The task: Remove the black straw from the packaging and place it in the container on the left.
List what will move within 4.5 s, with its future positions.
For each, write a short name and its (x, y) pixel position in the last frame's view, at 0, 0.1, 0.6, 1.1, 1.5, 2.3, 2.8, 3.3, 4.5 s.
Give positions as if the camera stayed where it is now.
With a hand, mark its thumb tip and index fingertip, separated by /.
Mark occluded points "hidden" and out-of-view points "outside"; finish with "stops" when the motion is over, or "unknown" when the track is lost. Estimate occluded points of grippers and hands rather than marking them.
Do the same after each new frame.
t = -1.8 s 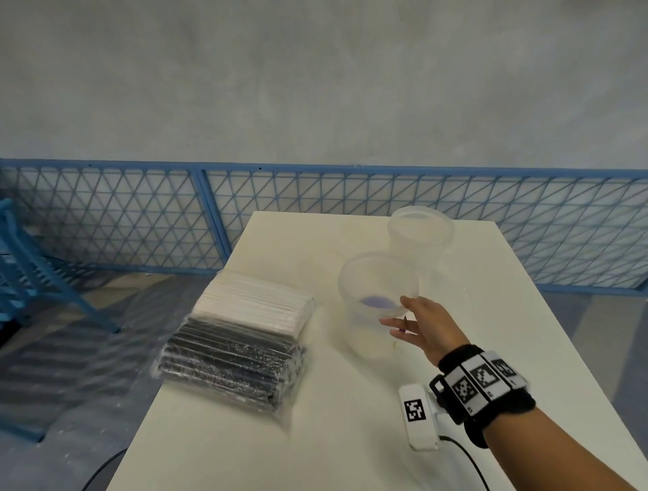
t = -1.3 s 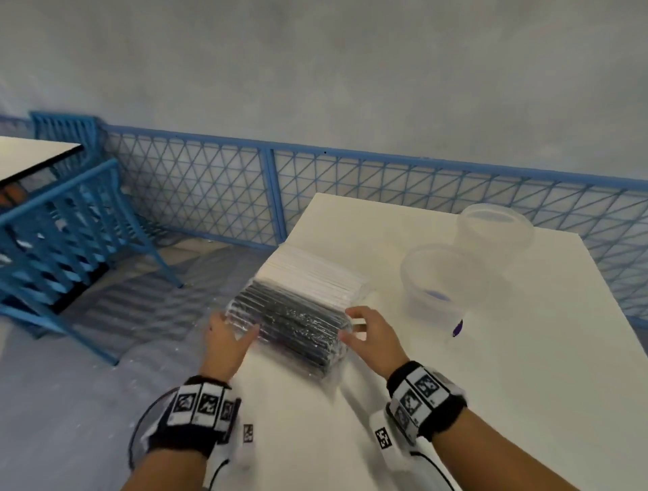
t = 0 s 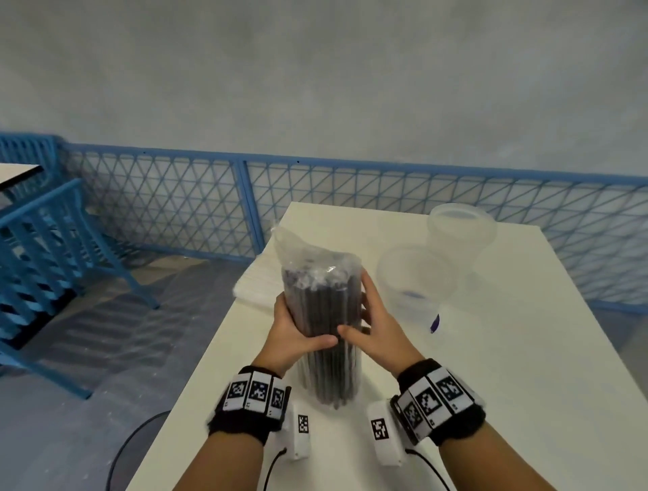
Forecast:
clear plastic bag: (324, 322) (334, 318) (356, 320) (383, 315) (382, 317) (370, 322) (363, 314) (355, 309) (354, 325)
bunch of wrapped black straws: (326, 334) (334, 331) (354, 332) (373, 328) (368, 329) (357, 336) (367, 309) (362, 302) (415, 264)
left hand: (337, 342)/(301, 294) (348, 343)/(308, 290) (372, 341)/(342, 291) (384, 352)/(359, 297) (378, 356)/(353, 300) (377, 360)/(366, 297) (366, 349)/(352, 292) (359, 344)/(348, 291) (360, 332)/(354, 301)
right hand: (335, 328)/(353, 265) (348, 309)/(375, 245) (378, 285)/(375, 282) (469, 239)/(461, 241) (490, 234)/(496, 227) (382, 306)/(376, 301) (423, 270)/(425, 262) (380, 277)/(399, 256) (415, 237)/(422, 232)

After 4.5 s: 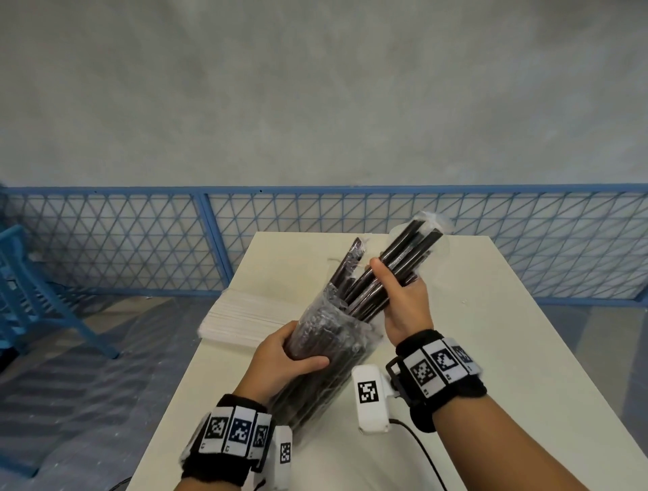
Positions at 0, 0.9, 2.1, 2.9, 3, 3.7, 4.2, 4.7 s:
clear plastic bag: (322, 356) (301, 369) (306, 339) (297, 345) (297, 345) (297, 345) (310, 344) (317, 339)
bunch of wrapped black straws: (375, 289) (438, 255) (401, 294) (401, 294) (401, 294) (401, 294) (323, 348) (348, 303)
left hand: (328, 363)/(320, 331) (303, 344)/(296, 327) (318, 345)/(293, 304) (314, 357)/(292, 314) (314, 360)/(290, 313) (314, 374)/(289, 312) (326, 365)/(301, 317) (327, 360)/(305, 319)
right hand: (371, 263)/(377, 258) (422, 236)/(423, 237) (326, 288)/(333, 272) (308, 324)/(325, 281) (308, 314)/(327, 280) (299, 342)/(311, 309) (314, 300)/(324, 292) (332, 282)/(358, 244)

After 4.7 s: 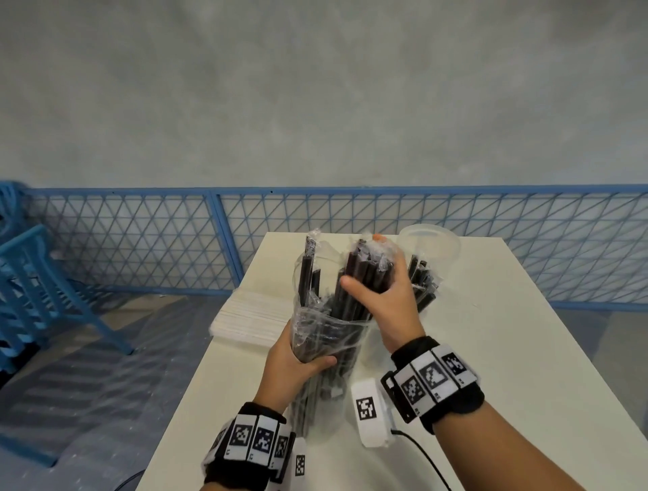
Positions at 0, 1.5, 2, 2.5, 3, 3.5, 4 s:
clear plastic bag: (326, 339) (305, 336) (318, 333) (319, 334) (318, 334) (309, 333) (309, 335)
bunch of wrapped black straws: (356, 304) (451, 255) (402, 291) stops
left hand: (336, 360)/(314, 318) (310, 338)/(290, 312) (321, 342)/(302, 314) (323, 344)/(305, 316) (323, 346)/(306, 318) (320, 345)/(301, 314) (320, 352)/(303, 315)
right hand: (341, 282)/(367, 244) (440, 235)/(455, 228) (386, 274)/(422, 243) (391, 274)/(407, 251) (346, 297)/(345, 288) (334, 316)/(320, 292) (320, 338)/(325, 291)

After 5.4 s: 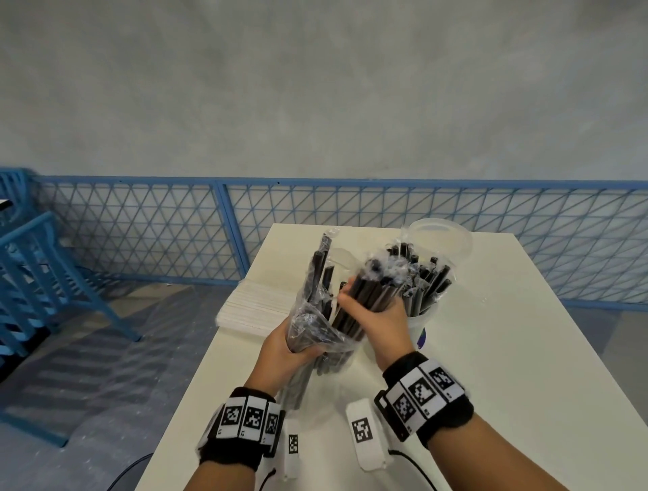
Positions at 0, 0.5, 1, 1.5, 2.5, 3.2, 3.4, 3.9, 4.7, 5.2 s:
clear plastic bag: (318, 332) (306, 328) (302, 324) (313, 325) (319, 324) (320, 326) (320, 325) (324, 335) (343, 343) (344, 352)
bunch of wrapped black straws: (362, 312) (409, 280) (467, 247) (404, 286) (407, 282) (402, 283) (402, 283) (402, 283) (344, 349) (354, 339)
left hand: (327, 350)/(315, 318) (315, 342)/(302, 318) (302, 326)/(289, 309) (314, 329)/(301, 310) (322, 333)/(309, 313) (324, 333)/(312, 312) (323, 335)/(312, 313) (332, 352)/(324, 316) (349, 375)/(357, 346) (350, 387)/(360, 354)
right hand: (338, 298)/(347, 286) (419, 248)/(429, 243) (478, 215)/(493, 208) (381, 276)/(392, 261) (383, 268)/(370, 249) (382, 278)/(378, 261) (387, 261)/(392, 235) (323, 339)/(328, 307) (325, 339)/(329, 322) (329, 331)/(337, 314)

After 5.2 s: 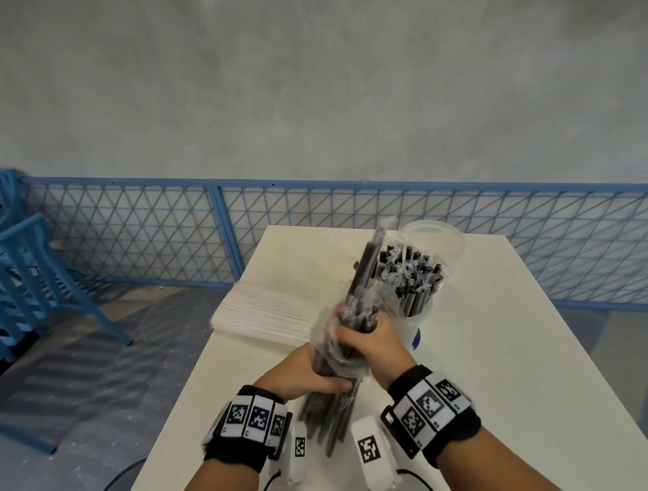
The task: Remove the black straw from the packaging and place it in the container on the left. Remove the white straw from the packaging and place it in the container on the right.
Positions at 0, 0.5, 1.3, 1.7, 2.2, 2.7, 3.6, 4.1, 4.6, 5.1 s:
clear plastic bag: (340, 352) (343, 345) (306, 321) (312, 320) (317, 318) (321, 321) (316, 322) (319, 323) (295, 306) (327, 353)
bunch of wrapped black straws: (350, 339) (374, 298) (453, 256) (465, 240) (475, 228) (404, 275) (397, 280) stops
left hand: (346, 387)/(356, 354) (353, 375)/(347, 321) (308, 346)/(304, 335) (314, 340)/(311, 329) (319, 337)/(316, 330) (325, 338)/(323, 334) (324, 335)/(316, 325) (326, 336)/(321, 330) (301, 320)/(302, 317) (307, 347)/(273, 338)
right hand: (325, 332)/(333, 315) (338, 308)/(347, 291) (440, 227)/(455, 225) (443, 213)/(465, 206) (462, 207)/(494, 195) (382, 270)/(397, 253) (391, 255)/(394, 248) (381, 227)/(375, 204) (388, 285)/(385, 269) (394, 358)/(390, 358)

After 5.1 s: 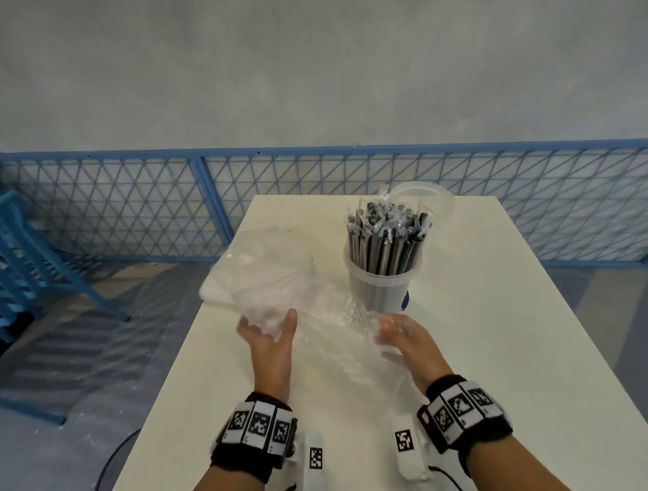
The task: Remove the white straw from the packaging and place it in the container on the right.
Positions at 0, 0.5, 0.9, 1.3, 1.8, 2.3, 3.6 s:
clear plastic bag: (314, 316) (341, 365) (335, 374) (330, 380) (301, 376) (306, 378) (337, 312)
bunch of wrapped black straws: (384, 248) (384, 248) (384, 248) (384, 248) (384, 248) (384, 248) (378, 236)
left hand: (294, 311)/(260, 304) (282, 323)/(276, 346) (303, 344)/(298, 343) (270, 330)/(265, 321) (327, 411)/(304, 345) (277, 410)/(252, 344) (378, 242)/(368, 214)
right hand: (381, 318)/(377, 318) (395, 336)/(394, 340) (360, 373)/(367, 323) (355, 398)/(345, 368) (334, 412)/(336, 364) (358, 433)/(353, 355) (382, 222)/(393, 191)

